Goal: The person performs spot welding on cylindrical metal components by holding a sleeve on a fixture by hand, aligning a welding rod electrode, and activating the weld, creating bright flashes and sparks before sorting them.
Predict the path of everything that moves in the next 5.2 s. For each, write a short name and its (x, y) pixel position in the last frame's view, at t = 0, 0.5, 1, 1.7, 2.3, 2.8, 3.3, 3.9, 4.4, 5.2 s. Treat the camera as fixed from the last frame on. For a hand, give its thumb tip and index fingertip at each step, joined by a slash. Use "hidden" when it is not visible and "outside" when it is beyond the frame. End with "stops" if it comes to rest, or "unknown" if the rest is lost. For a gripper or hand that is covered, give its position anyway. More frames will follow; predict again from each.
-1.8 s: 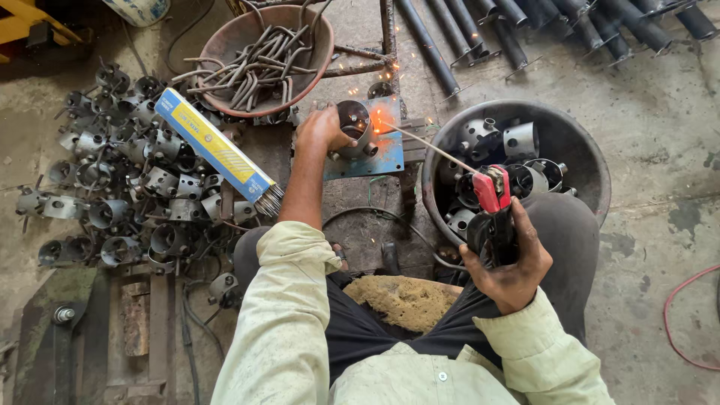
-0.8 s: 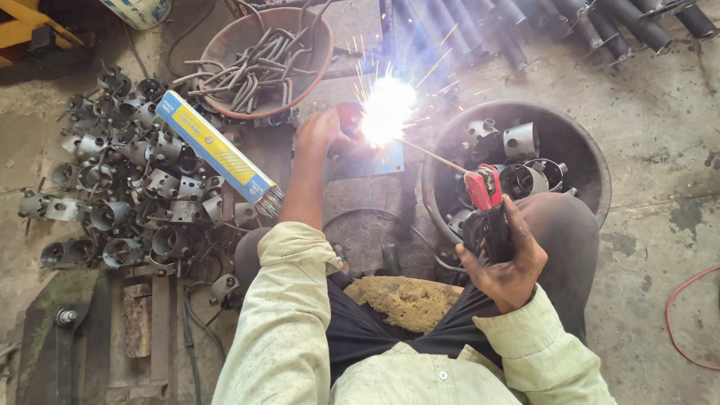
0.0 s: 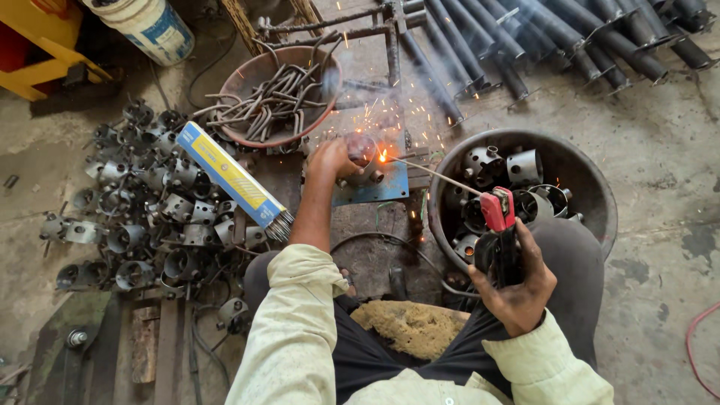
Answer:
red and black electrode holder with welding rod: (501, 234) (496, 232) (495, 233) (494, 232) (496, 233) (492, 232) (490, 232) (520, 227) (546, 223) (559, 229)
left hand: (359, 174)/(343, 147) (359, 174)/(336, 138) (361, 174)/(342, 151) (359, 170)/(340, 145) (360, 174)/(336, 131) (359, 174)/(335, 133) (353, 172)/(332, 145) (357, 176)/(341, 155) (366, 179)/(338, 130) (359, 173)/(334, 136)
right hand: (472, 266)/(517, 219) (469, 264)/(513, 217) (470, 265)/(511, 217) (469, 264)/(509, 216) (468, 262)/(514, 216) (466, 261)/(510, 215) (465, 262)/(506, 215) (487, 252)/(544, 212) (507, 248)/(566, 217) (530, 251)/(582, 224)

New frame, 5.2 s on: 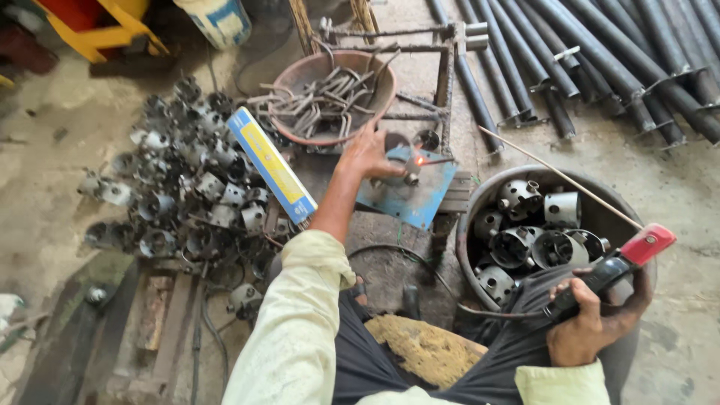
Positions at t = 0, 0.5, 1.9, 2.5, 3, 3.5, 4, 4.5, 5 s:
red and black electrode holder with welding rod: (613, 268) (593, 285) (664, 261) (641, 250) (638, 264) (637, 274) (637, 273) (641, 276) (650, 275)
perforated steel sleeve with welded rod: (396, 156) (209, 214) hidden hidden hidden hidden hidden hidden hidden
bent metal rod: hidden hidden hidden (339, 86) (392, 175) (405, 181) (404, 181) (404, 169) (404, 167)
left hand: (403, 176)/(384, 136) (207, 224)/(193, 214) (371, 90)/(349, 68) (352, 81)/(343, 72) (375, 170)/(377, 164) (395, 173)/(406, 166) (400, 177)/(407, 163) (395, 176)/(406, 161) (403, 175)/(412, 149)
right hand: (576, 285)/(640, 267) (589, 274)/(611, 257) (650, 285)/(670, 263) (623, 273)/(654, 248) (614, 282)/(661, 259) (613, 294)/(658, 269) (616, 295)/(656, 270) (621, 298)/(660, 273) (631, 297)/(667, 272)

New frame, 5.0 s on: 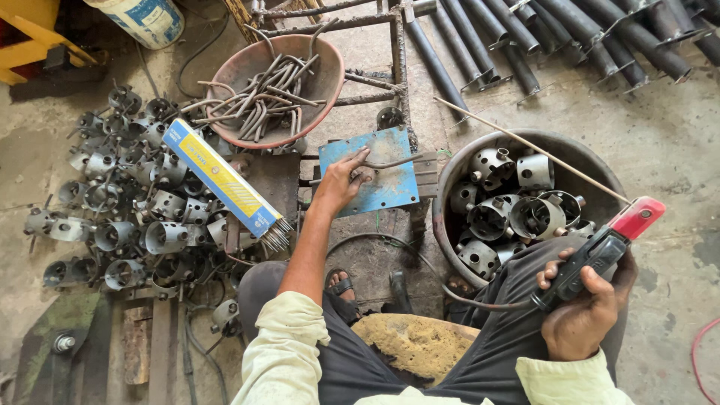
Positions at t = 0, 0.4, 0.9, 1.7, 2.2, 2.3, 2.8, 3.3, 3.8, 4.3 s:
red and black electrode holder with welding rod: (605, 247) (645, 258) (663, 249) (659, 240) (628, 251) (629, 251) (629, 253) (630, 250) (618, 242) (542, 274)
perforated steel sleeve: (491, 218) (491, 218) (491, 218) (486, 185) (345, 157) (352, 160) (367, 164) (377, 167) (376, 164) (371, 163)
left hand: (365, 176)/(369, 149) (393, 173)/(400, 154) (494, 229)/(514, 198) (479, 191)/(477, 179) (376, 166)/(366, 161) (381, 172)/(374, 167) (388, 163)/(362, 151) (373, 196)/(353, 139) (382, 191)/(361, 135) (375, 191)/(362, 133)
right hand: (590, 273)/(620, 241) (646, 279)/(643, 254) (662, 269)/(666, 248) (655, 259)/(653, 238) (618, 269)/(638, 247) (618, 270)/(635, 248) (616, 276)/(638, 249) (610, 271)/(635, 249) (587, 269)/(633, 240) (506, 303)/(573, 259)

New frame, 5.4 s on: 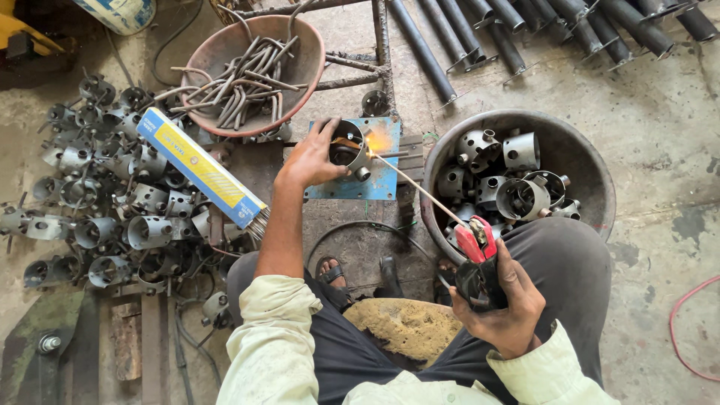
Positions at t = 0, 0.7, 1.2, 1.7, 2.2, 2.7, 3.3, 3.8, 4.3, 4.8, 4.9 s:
red and black electrode holder with welding rod: (481, 262) (481, 262) (480, 262) (478, 261) (479, 260) (485, 255) (495, 254) stops

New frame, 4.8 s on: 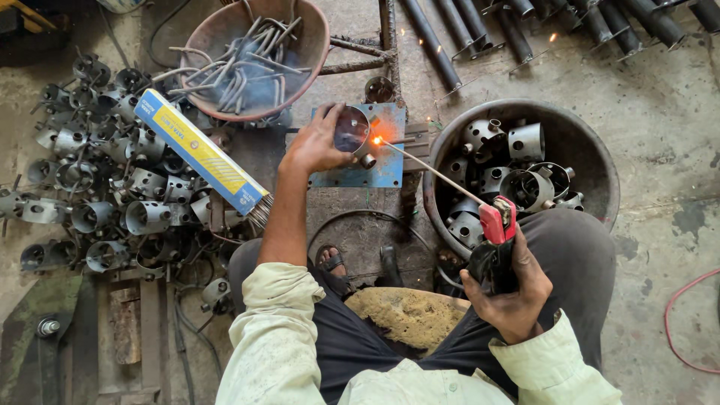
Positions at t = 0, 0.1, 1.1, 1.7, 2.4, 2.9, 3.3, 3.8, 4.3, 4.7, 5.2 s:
red and black electrode holder with welding rod: (496, 244) (497, 244) (491, 243) (496, 242) (525, 237) (506, 245) (484, 250) (476, 246) (477, 242) stops
left hand: (350, 162)/(340, 101) (351, 163)/(339, 102) (350, 159)/(342, 103) (352, 165)/(340, 102) (356, 146)/(331, 82) (355, 153)/(345, 97) (356, 153)/(345, 98) (357, 153)/(344, 98) (356, 152)/(334, 91) (354, 152)/(339, 95) (351, 148)/(341, 91)
right hand: (466, 268)/(516, 223) (466, 269)/(514, 222) (463, 270)/(508, 224) (465, 268)/(514, 221) (485, 260)/(549, 219) (471, 269)/(531, 224) (455, 273)/(504, 225) (450, 270)/(496, 222) stops

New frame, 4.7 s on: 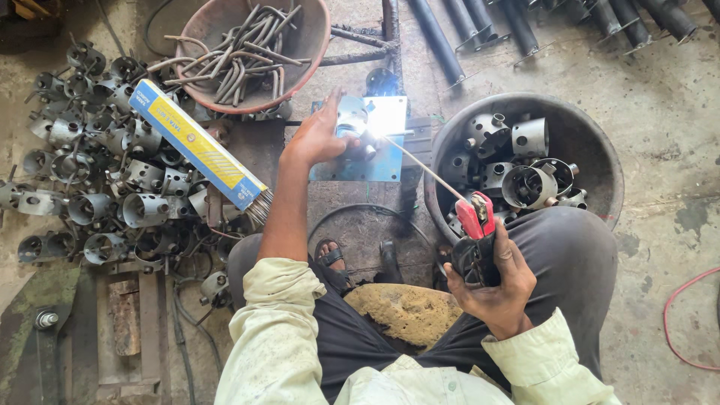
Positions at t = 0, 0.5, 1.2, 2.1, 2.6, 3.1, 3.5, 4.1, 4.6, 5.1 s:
red and black electrode holder with welding rod: (477, 239) (481, 239) (519, 243) (490, 238) (497, 241) (491, 240) (488, 239) (487, 238) (488, 237) (500, 242)
right hand: (449, 264)/(500, 216) (450, 264)/(500, 217) (471, 264)/(520, 232) (449, 264)/(484, 229) (454, 264)/(494, 226) (450, 265)/(486, 228) (448, 264)/(483, 227) (448, 265)/(480, 232) (449, 263)/(483, 227) (457, 263)/(496, 229)

